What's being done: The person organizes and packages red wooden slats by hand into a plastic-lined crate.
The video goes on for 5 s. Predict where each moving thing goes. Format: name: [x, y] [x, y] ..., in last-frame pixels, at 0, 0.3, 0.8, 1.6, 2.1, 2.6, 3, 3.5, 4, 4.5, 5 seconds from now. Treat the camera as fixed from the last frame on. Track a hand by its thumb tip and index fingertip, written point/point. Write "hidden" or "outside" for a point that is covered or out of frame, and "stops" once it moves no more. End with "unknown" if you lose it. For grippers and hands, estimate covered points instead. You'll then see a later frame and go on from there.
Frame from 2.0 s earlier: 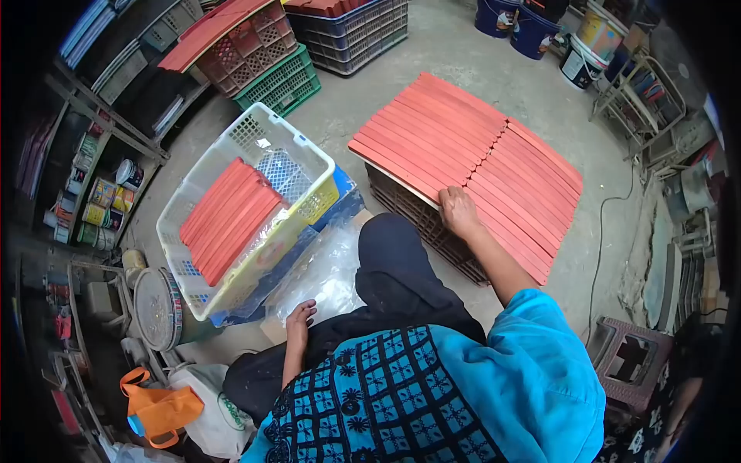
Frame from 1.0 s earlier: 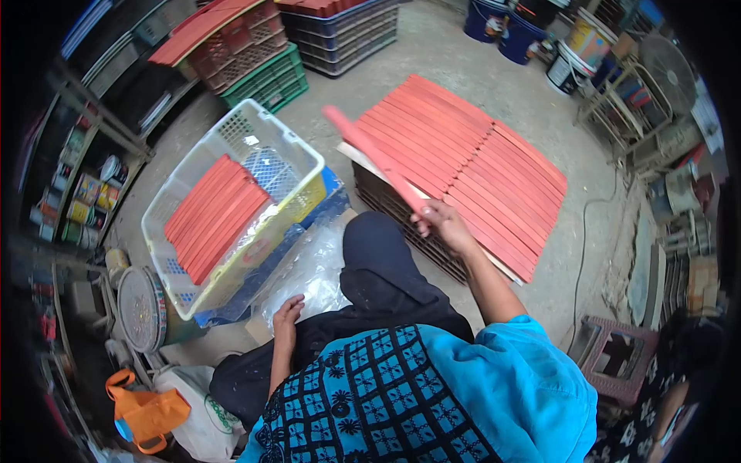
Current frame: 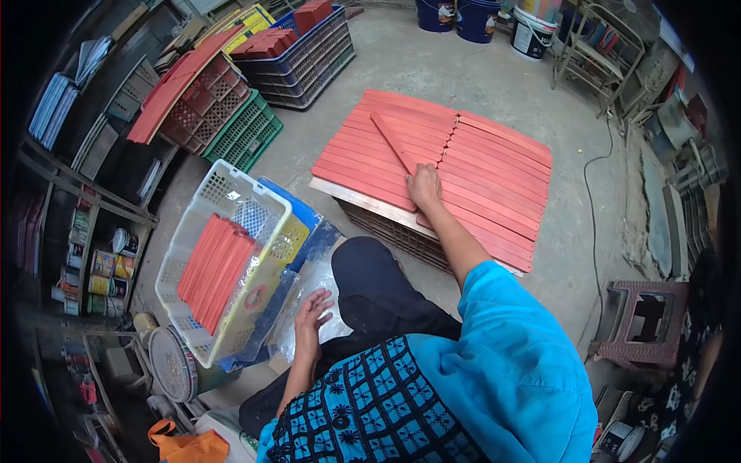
bunch of red wooden slats: [484, 235] [484, 235] [473, 237] [449, 236] [289, 298] [287, 314] [279, 323] [196, 269] [214, 313] [233, 315] [237, 300]
clear plastic sheet: [245, 281] [245, 281] [245, 281] [245, 281] [245, 281] [245, 281] [245, 281] [245, 281] [272, 321] [268, 328] [281, 319]
left hand: [319, 308]/[321, 290] [355, 242]/[359, 222] [415, 212]/[411, 206] [415, 286]/[429, 273] [294, 297]/[302, 272] [282, 322]/[287, 290] [251, 327]/[274, 291] [240, 368]/[243, 359] [234, 375]/[235, 363] [224, 366]/[233, 355] [225, 366]/[237, 357]
right hand: [407, 178]/[417, 168] [485, 181]/[493, 166] [537, 245]/[535, 244] [480, 283]/[485, 236] [321, 295]/[304, 269] [310, 317]/[294, 295] [307, 339]/[294, 320] [212, 277]/[202, 251] [221, 297]/[206, 298] [241, 296]/[228, 291] [221, 199]/[218, 191]

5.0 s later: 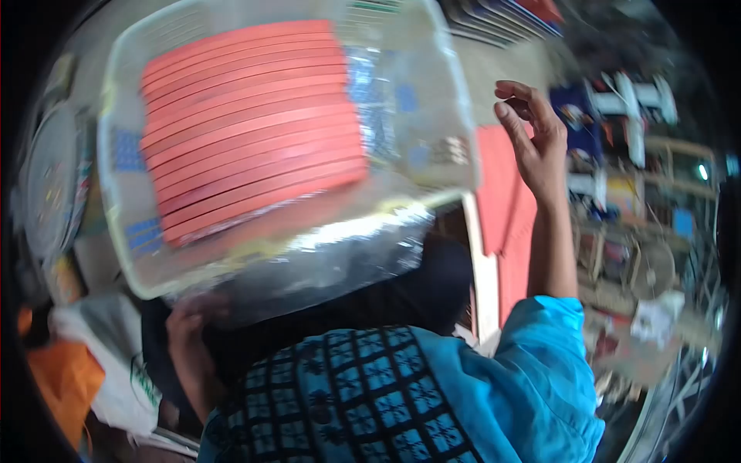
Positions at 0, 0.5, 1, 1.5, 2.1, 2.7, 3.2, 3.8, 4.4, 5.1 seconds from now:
red wooden slat: [481, 200] [481, 200] [481, 200] [480, 200] [553, 151] [236, 214] [232, 219] [257, 218] [257, 218] hidden
clear plastic sheet: [313, 264] [296, 234] [287, 224] [297, 230] [301, 274] [286, 287] [270, 292] [296, 310] [279, 103] [263, 111]
left hand: [194, 318]/[212, 295] [184, 308]/[197, 287] [185, 293]/[201, 276] [186, 304]/[202, 285] [192, 345]/[208, 324] [194, 351]/[217, 333] [198, 372]/[215, 346] [185, 389]/[218, 385] [119, 125]/[158, 98] [233, 176]/[215, 140]
right hand: [498, 107]/[500, 89] [504, 293]/[512, 288] [499, 276]/[507, 271] [480, 253]/[493, 250] [563, 240]/[553, 232] [341, 191]/[347, 166] [324, 193]/[315, 179] [477, 193]/[472, 200] [456, 141]/[433, 125] [332, 168]/[332, 111]

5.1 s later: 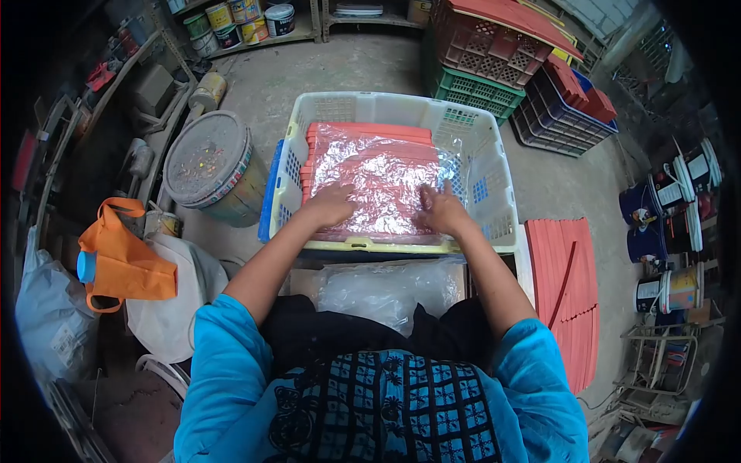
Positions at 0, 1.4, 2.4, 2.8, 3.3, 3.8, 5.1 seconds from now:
clear plastic sheet: [380, 183] [379, 186] [351, 173] [352, 174] [349, 176] [375, 185] [375, 176]
left hand: [359, 205]/[351, 185] [321, 164]/[309, 160] [200, 213]/[213, 192] [204, 210]/[220, 191] [211, 208]/[229, 190] [301, 218]/[300, 195] [360, 231]/[361, 208]
right hand: [418, 219]/[423, 186] [443, 191]/[448, 175] [298, 232]/[302, 226] [297, 236]/[298, 229] [300, 224]/[292, 221] [429, 153]/[442, 144] [559, 312]/[567, 312]

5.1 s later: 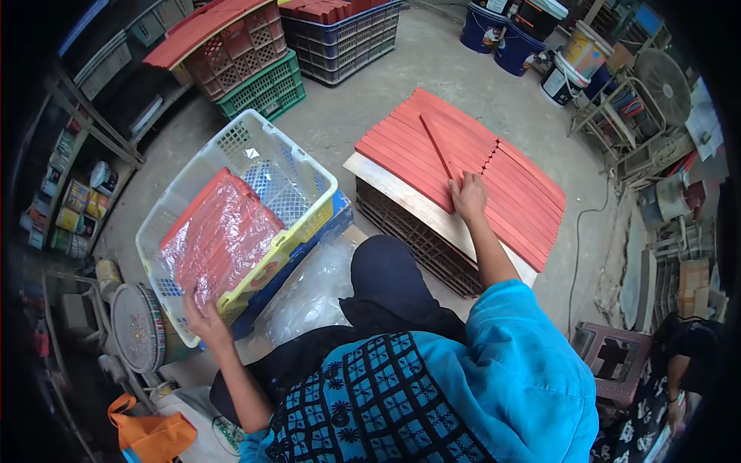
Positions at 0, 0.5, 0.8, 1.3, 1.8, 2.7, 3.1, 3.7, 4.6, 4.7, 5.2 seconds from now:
red wooden slat: [440, 149] [424, 205] [435, 213] stops
bunch of red wooden slats: [513, 229] [513, 229] [513, 229] [504, 228] [508, 225] [398, 245] [319, 299] [311, 299] [315, 300] [317, 300] [303, 289]
left hand: [206, 298]/[195, 284] [261, 313]/[250, 294] [309, 285]/[304, 265] [298, 293]/[296, 275] [301, 301]/[301, 284] [371, 288]/[374, 244] [299, 313]/[315, 273] [296, 316]/[305, 276] [280, 314]/[299, 274] [272, 314]/[305, 276] [258, 302]/[283, 266]
right hand: [455, 183]/[464, 175] [461, 238]/[463, 224] [514, 227]/[530, 217] [557, 243]/[549, 248] [512, 253]/[528, 224] [415, 297]/[425, 226] [353, 285]/[340, 252] [339, 304]/[321, 280] [338, 325]/[328, 307] [341, 323]/[331, 306] [316, 333]/[303, 295]

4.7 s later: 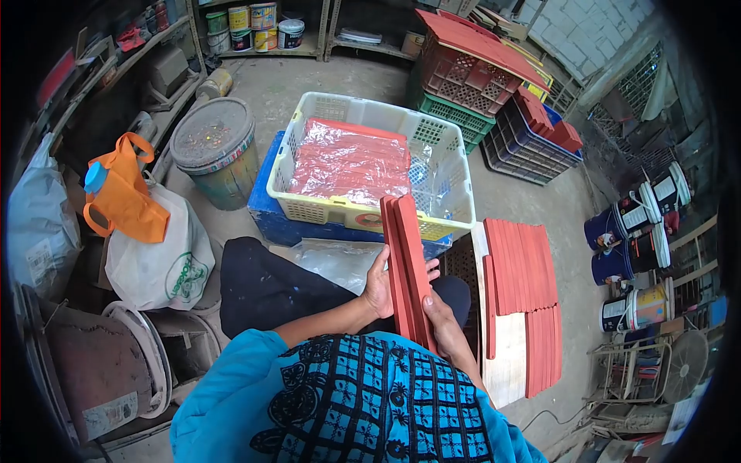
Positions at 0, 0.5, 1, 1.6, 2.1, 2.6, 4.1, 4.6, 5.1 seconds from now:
bunch of red wooden slats: [410, 271] [410, 256] [425, 231] [335, 163] [332, 191] [355, 194] stops
bunch of red wooden slats: [537, 351] [537, 351] [537, 351] [537, 351] [537, 351] [537, 351] [537, 351] [530, 347] [519, 354]
left hand: [386, 245]/[426, 250] [383, 229]/[415, 230] [381, 208]/[392, 208] [355, 215]/[352, 198] [352, 216]/[349, 199] [353, 217]/[352, 202] [355, 204]/[356, 204] [367, 203]/[364, 191] [393, 210]/[391, 198]
right hand: [428, 296]/[417, 283] [418, 284]/[417, 257] [429, 260]/[437, 224] [372, 170]/[365, 139] [363, 198]/[354, 169] [391, 175]/[401, 171] [519, 267]/[527, 261] [552, 378]/[553, 384] [536, 392]/[533, 392]

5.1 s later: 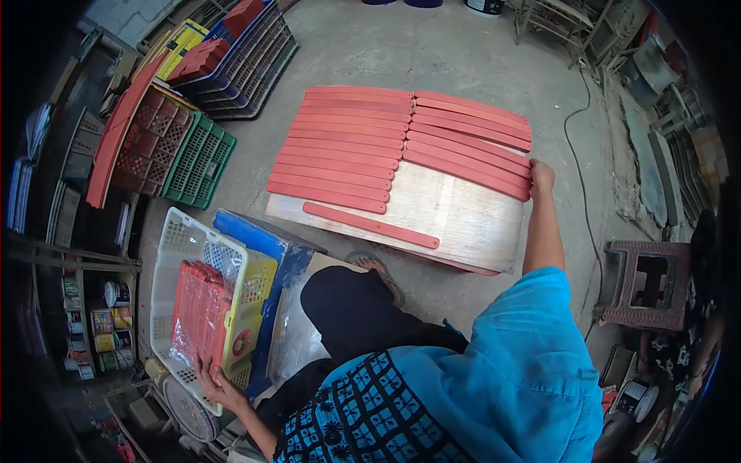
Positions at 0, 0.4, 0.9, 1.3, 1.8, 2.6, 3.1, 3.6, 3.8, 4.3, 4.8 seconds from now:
bunch of red wooden slats: [468, 162] [458, 165] [450, 176] [468, 188] [470, 186] [463, 192] [463, 192] [453, 197] [448, 194] [417, 217] [246, 401]
left hand: [214, 367]/[207, 358] [218, 371]/[209, 362] [224, 377]/[219, 369] [228, 379]/[221, 370] [233, 383]/[227, 373] [234, 385]/[228, 375] [233, 386]/[227, 377] [235, 385]/[230, 375] [234, 383]/[229, 373] [252, 384]/[246, 372] [266, 378]/[268, 352]
right hand: [530, 161]/[528, 162] [480, 169]/[487, 149] [468, 224]/[482, 176] [503, 196]/[513, 187] [505, 199]/[521, 194] [499, 201]/[484, 172] [496, 200]/[477, 168] [487, 217]/[480, 185] [474, 222]/[476, 184] [438, 241]/[436, 205] [285, 380]/[268, 362]

